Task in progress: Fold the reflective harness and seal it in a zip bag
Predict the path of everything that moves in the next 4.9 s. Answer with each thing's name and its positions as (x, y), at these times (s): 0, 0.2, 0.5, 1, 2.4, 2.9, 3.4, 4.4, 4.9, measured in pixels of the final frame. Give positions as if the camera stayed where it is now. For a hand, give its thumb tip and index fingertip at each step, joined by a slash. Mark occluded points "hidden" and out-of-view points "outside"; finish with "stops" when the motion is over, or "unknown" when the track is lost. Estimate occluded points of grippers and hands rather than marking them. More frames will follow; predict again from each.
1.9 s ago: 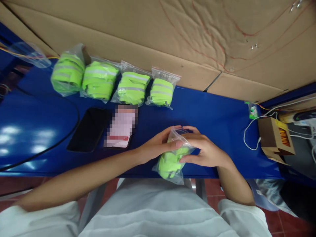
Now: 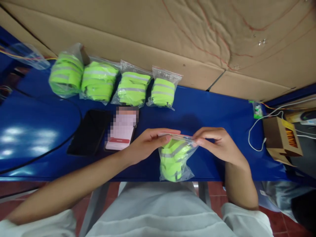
zip bag with neon reflective harness: (174, 157) (174, 150) (174, 149) (176, 151) (174, 158) (176, 160) (179, 160) (180, 164) (181, 166)
left hand: (174, 137)/(181, 134) (171, 129)/(176, 123) (171, 132)/(176, 125) (168, 129)/(175, 134) (179, 142)/(180, 138) (179, 143)/(182, 140) (178, 140)/(179, 137) (177, 142)/(179, 139) (176, 142)/(173, 144)
right hand: (193, 144)/(195, 147) (197, 134)/(199, 129) (192, 134)/(194, 137) (198, 139)/(201, 140) (182, 140)/(183, 141) (179, 141)/(180, 141) (181, 140)/(182, 141) (182, 142)/(183, 144) (179, 144)/(180, 146)

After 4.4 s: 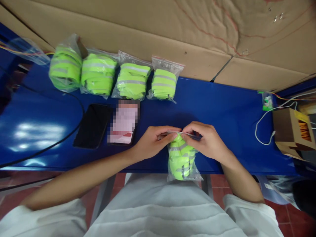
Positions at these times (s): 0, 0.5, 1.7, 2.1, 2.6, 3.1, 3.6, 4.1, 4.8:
zip bag with neon reflective harness: (182, 157) (182, 160) (185, 160) (185, 161) (181, 160) (169, 140) (194, 101) (186, 87) (186, 87)
left hand: (179, 136)/(181, 132) (178, 136)/(175, 138) (181, 139)/(180, 138) (180, 140)/(179, 139) (177, 134)/(174, 137) (166, 119)/(162, 125) (160, 122)/(163, 104) (179, 165)/(187, 164) (178, 151)/(179, 147)
right hand: (183, 135)/(185, 138) (181, 138)/(181, 139) (184, 138)/(186, 139) (181, 140)/(185, 139) (184, 138)/(184, 138) (191, 140)/(184, 114) (194, 110)/(197, 99) (191, 111)/(199, 94) (212, 106)/(211, 103)

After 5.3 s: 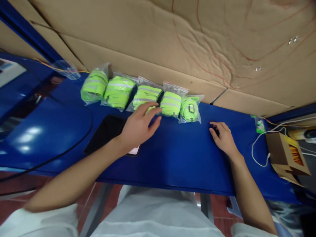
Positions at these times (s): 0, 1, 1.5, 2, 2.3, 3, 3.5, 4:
zip bag with neon reflective harness: (190, 109) (190, 109) (190, 109) (190, 109) (190, 109) (186, 126) (185, 130) (185, 133)
left hand: (160, 120)/(163, 113) (161, 126)/(165, 121) (166, 132)/(169, 128) (167, 136)/(171, 132) (174, 143)/(178, 140) (178, 131)/(175, 136) (180, 140)/(175, 142) (181, 146)/(181, 146)
right hand: (210, 128)/(209, 123) (210, 129)/(209, 123) (209, 129)/(209, 123) (209, 129)/(209, 123) (203, 116)/(203, 111) (199, 130)/(193, 126) (177, 156)/(182, 144) (180, 152)/(187, 148)

